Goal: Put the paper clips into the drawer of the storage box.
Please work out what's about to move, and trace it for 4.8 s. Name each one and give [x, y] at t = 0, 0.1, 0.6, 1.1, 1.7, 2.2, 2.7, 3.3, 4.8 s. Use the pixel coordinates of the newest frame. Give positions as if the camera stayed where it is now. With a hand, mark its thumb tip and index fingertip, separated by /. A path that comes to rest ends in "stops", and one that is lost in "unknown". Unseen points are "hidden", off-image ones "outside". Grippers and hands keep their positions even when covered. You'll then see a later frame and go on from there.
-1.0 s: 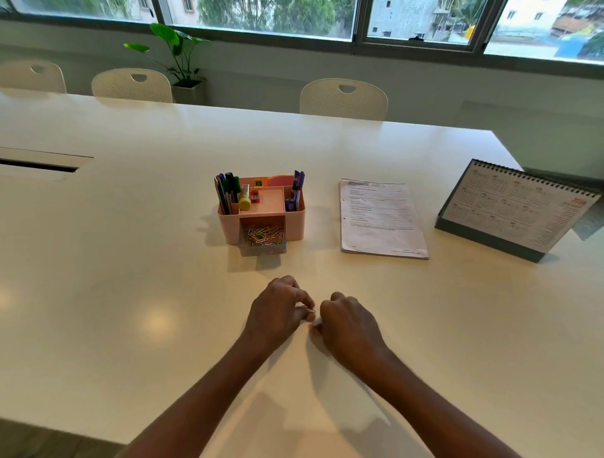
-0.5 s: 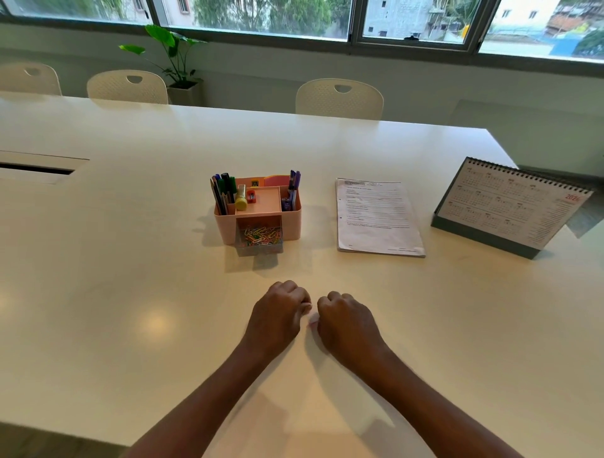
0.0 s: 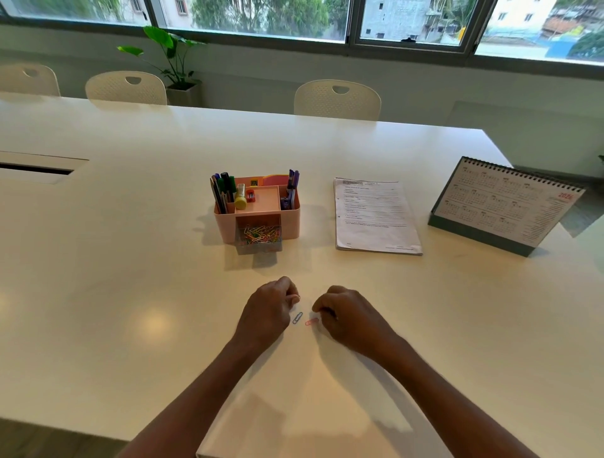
handful of colored paper clips: hidden hidden hidden hidden hidden hidden [272, 295] [269, 269] hidden
left hand: [294, 297]/[296, 296] [293, 298]/[296, 295] [292, 305]/[298, 303] [278, 297]/[291, 297] [305, 316]/[301, 311] [302, 312]/[296, 314] [275, 287]/[281, 278] [234, 240]/[276, 244] [260, 256]/[264, 249]
right hand: [320, 309]/[312, 308] [312, 315]/[309, 313] [309, 316]/[315, 319] [312, 325]/[318, 328] [317, 315]/[313, 320] [304, 330]/[310, 330] [299, 309]/[302, 308] [295, 256]/[288, 251] [272, 287]/[273, 242]

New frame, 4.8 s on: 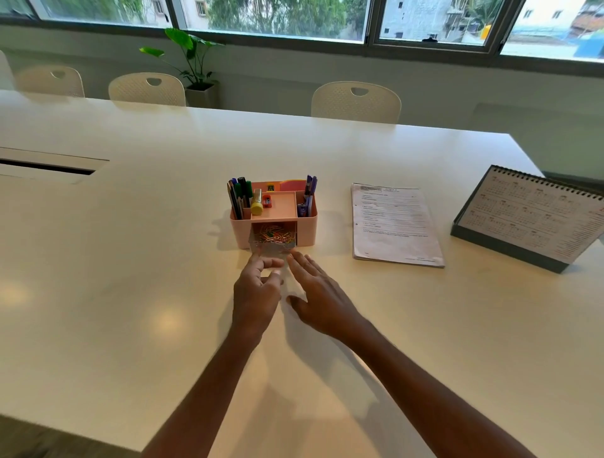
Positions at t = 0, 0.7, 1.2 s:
left hand: [276, 265]/[281, 258] [272, 259]/[281, 256] [284, 251]/[284, 243]
right hand: [287, 298]/[289, 251] [291, 273]/[285, 237] [293, 278]/[292, 239]

